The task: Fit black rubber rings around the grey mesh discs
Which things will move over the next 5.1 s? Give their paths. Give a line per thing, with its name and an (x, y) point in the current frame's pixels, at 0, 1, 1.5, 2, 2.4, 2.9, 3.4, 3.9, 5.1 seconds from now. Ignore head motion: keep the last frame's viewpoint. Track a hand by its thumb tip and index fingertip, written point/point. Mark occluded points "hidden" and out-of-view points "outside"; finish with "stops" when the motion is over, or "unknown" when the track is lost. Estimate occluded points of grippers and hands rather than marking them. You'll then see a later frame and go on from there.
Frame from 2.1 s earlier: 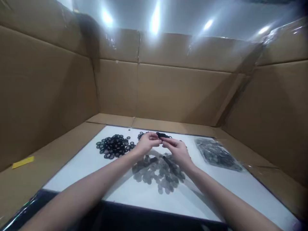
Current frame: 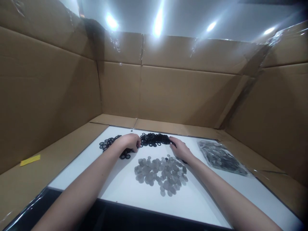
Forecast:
pile of black rubber rings: (154, 139) (157, 139) (157, 138) (158, 141) (161, 145) (162, 146) (161, 147) (164, 152) (164, 152)
left hand: (136, 152)/(140, 149) (152, 132)/(151, 131) (162, 142)/(158, 133) (162, 146)/(161, 140) (166, 151)/(163, 141) (153, 138)/(153, 139) (158, 135)/(159, 137) (163, 150)/(165, 151) (169, 150)/(167, 151)
right hand: (172, 145)/(168, 138) (172, 138)/(169, 136) (160, 134)/(158, 134) (162, 139)/(159, 139) (166, 142)/(162, 142) (175, 148)/(171, 143) (171, 147)/(168, 142) (177, 146)/(174, 144) (171, 147)/(170, 144)

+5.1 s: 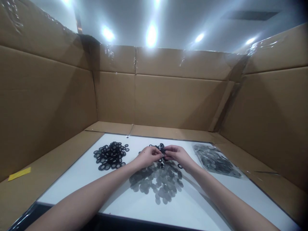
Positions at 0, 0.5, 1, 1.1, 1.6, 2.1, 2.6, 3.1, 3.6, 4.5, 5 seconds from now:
black rubber ring: (164, 153) (162, 149) stops
grey mesh disc: (161, 154) (161, 149) stops
left hand: (163, 155)/(162, 157) (161, 148)/(159, 149) (162, 148)/(161, 147) (161, 148)/(159, 144) (162, 150)/(161, 147) (162, 151)/(163, 148) (162, 151)/(163, 148) (162, 150)/(160, 147) (161, 147)/(157, 145) (162, 148)/(158, 146) (162, 148)/(158, 143)
right hand: (166, 153)/(164, 149) (165, 150)/(164, 147) (164, 151)/(162, 147) (164, 151)/(162, 147) (165, 150)/(162, 148) (165, 149)/(163, 147) (164, 150)/(161, 147) (163, 150)/(161, 147) (163, 150)/(161, 145) stops

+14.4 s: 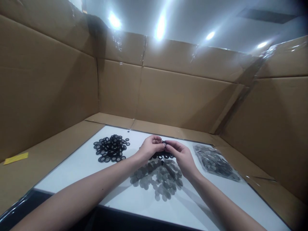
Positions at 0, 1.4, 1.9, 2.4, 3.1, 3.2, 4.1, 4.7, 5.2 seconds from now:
left hand: (166, 145)/(162, 140) (166, 146)/(162, 141) (166, 145)/(162, 140) (166, 144)/(162, 140) (166, 147)/(163, 141) (166, 147)/(164, 142) (161, 146)/(164, 146) (168, 151)/(171, 144) (168, 151)/(170, 145)

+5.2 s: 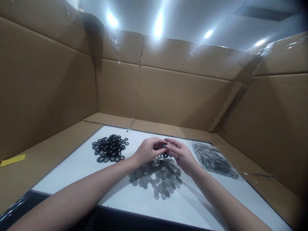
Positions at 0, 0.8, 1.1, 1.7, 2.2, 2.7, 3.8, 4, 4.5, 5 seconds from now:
left hand: (167, 150)/(168, 144) (167, 149)/(168, 144) (167, 150)/(167, 145) (166, 149)/(167, 144) (163, 147)/(167, 144) (164, 149)/(165, 142) (164, 146)/(162, 143) (165, 146)/(162, 143) (164, 149)/(167, 143) (165, 147)/(168, 144)

